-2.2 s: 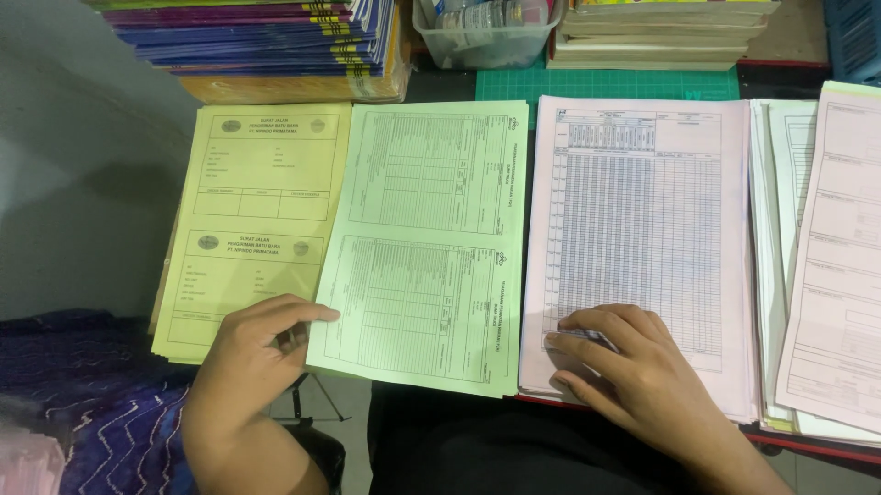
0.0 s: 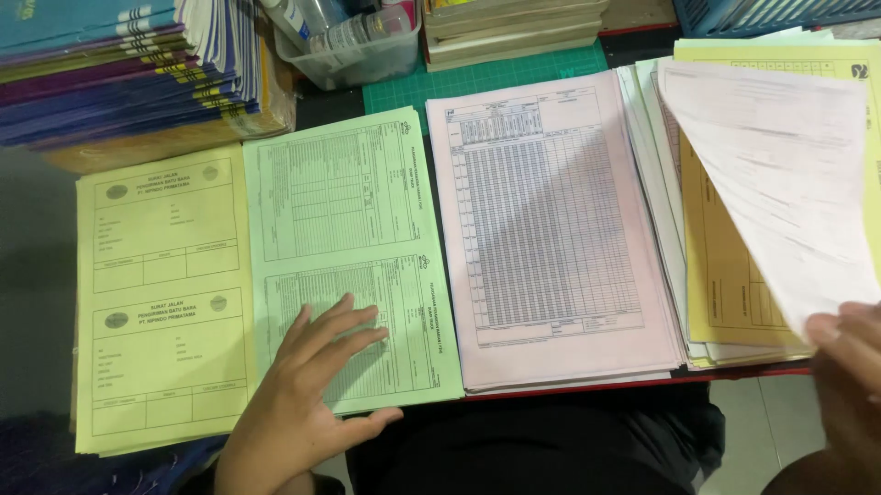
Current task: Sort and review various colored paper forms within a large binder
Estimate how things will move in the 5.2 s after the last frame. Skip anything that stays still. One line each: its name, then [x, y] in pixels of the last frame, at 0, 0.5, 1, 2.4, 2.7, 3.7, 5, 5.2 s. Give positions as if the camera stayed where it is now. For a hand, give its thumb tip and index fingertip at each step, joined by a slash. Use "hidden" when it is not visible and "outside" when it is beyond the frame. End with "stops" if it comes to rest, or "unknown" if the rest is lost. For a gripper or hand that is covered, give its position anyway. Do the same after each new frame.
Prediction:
pink sheet with sectioned form: [791, 186] [700, 214] [603, 243] [555, 232] [559, 232] [548, 223] stops
left hand: [399, 417]/[388, 338] [435, 326]/[317, 294] [509, 412]/[514, 406] [496, 399]/[497, 365] [496, 390]/[499, 364] [498, 393]/[490, 352] [504, 398]/[489, 356] [504, 390]/[491, 341]

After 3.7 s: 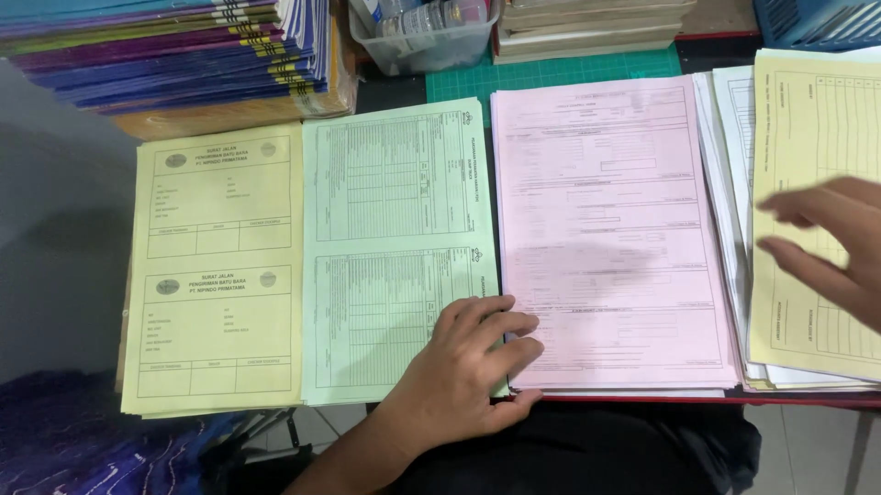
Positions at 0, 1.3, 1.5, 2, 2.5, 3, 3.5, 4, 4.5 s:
yellow sheet with ruled table: [830, 165] hidden hidden [622, 238] [296, 260] [204, 279] [214, 271] [220, 266] [220, 266]
left hand: [541, 392]/[536, 350] [549, 397]/[535, 354] [548, 390]/[538, 339] [506, 364]/[495, 271] [222, 328]/[185, 256] [126, 311]/[111, 263] [137, 299]/[124, 257] [206, 300]/[188, 271] [478, 350]/[468, 345]

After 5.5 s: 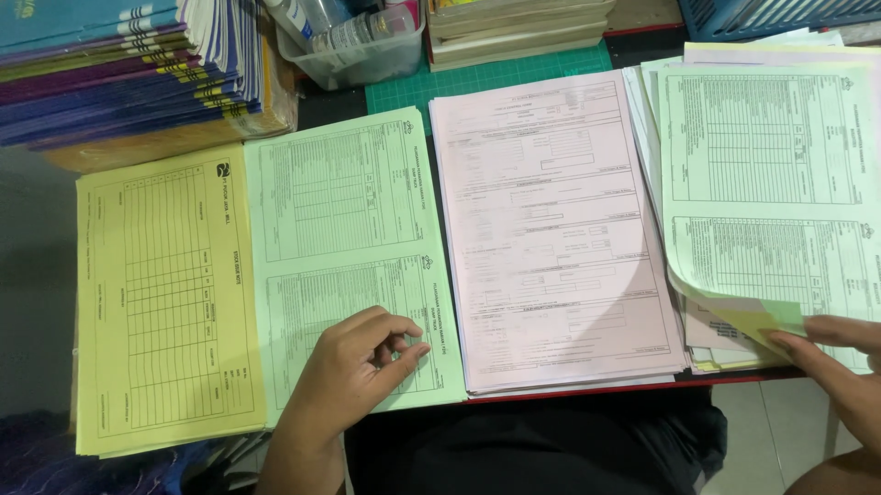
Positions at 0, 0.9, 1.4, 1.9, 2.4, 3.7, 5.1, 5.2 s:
green two-form sheet: [771, 206] [555, 237] [359, 274] [313, 273] [337, 273] stops
pink sheet with dense grid: [778, 55] [778, 55] [778, 55] [778, 55] [778, 55] [777, 198] [647, 271] [630, 234]
left hand: [424, 351]/[421, 339] [428, 358]/[419, 316] [305, 386]/[316, 363] [276, 405]/[266, 359] [266, 402]/[268, 351] [408, 411]/[397, 343] [425, 344]/[412, 335] [452, 366]/[444, 352]
right hand: [795, 354]/[785, 321] [581, 467]/[545, 396] [490, 403]/[469, 372] [483, 375]/[482, 359] [484, 374]/[484, 360] [761, 348]/[750, 306] unknown

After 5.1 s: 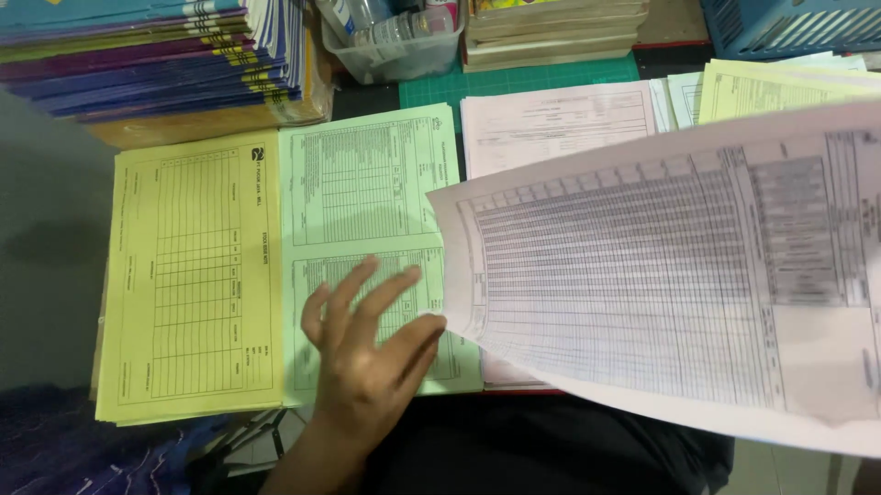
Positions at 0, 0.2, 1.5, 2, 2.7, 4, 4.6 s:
pink sheet with dense grid: [668, 275] [645, 246] [579, 235] stops
pale yellow form with emblem: [785, 94] [785, 94] [785, 94] [785, 94] [789, 223] [262, 284] [184, 280]
left hand: [445, 334]/[435, 324] [472, 356]/[466, 342] [529, 407]/[538, 365] [525, 385]/[538, 360] [525, 390]/[534, 358] [183, 340]/[161, 275] [103, 316]/[92, 273]

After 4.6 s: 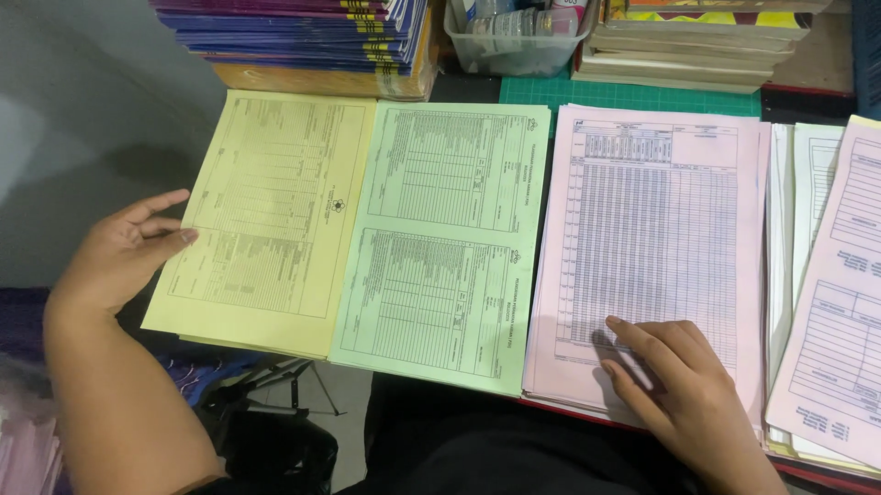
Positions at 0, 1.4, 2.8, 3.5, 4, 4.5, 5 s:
pink sheet with two tables: [837, 309] [837, 309] outside [720, 296] [718, 289] [671, 265] [667, 261]
left hand: [194, 236]/[192, 196] [491, 332]/[472, 334] [495, 333]/[477, 333] [492, 330]/[480, 329] [487, 324]/[480, 328] [556, 410]/[563, 356] [563, 403]/[566, 356]
right hand: [611, 369]/[614, 322] [805, 437]/[821, 391] outside outside outside/[878, 183] [772, 149]/[735, 142] [707, 151]/[687, 113]

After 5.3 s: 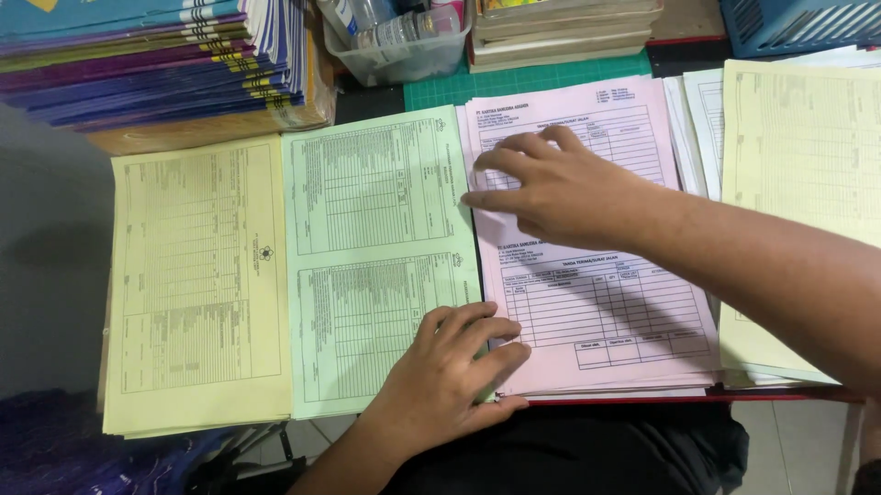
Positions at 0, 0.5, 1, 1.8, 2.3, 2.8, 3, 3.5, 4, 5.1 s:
pink sheet with two tables: [589, 254] [591, 245] [593, 236] stops
pale yellow form with emblem: [812, 179] [812, 179] [812, 179] [812, 179] [848, 216] [841, 201] [834, 203] [822, 208] [816, 214] [197, 276]
green printed form sheet: hidden hidden hidden hidden hidden [842, 311] [745, 270] [722, 301] stops
left hand: [529, 401]/[520, 353] [528, 398]/[519, 354] [526, 399]/[521, 349] [530, 402]/[505, 357] [524, 391]/[486, 358] [516, 389]/[488, 355] [518, 386]/[490, 352] [521, 397]/[493, 355] [510, 391]/[490, 345] [106, 334]/[98, 271]
right hand: [518, 223]/[466, 196] [514, 204]/[475, 174] [569, 122]/[568, 80] [771, 383]/[778, 334] [827, 376]/[805, 342] [847, 341]/[863, 329] [825, 360]/[825, 321] [809, 360]/[805, 355] [806, 426]/[793, 346] [521, 396]/[498, 357]

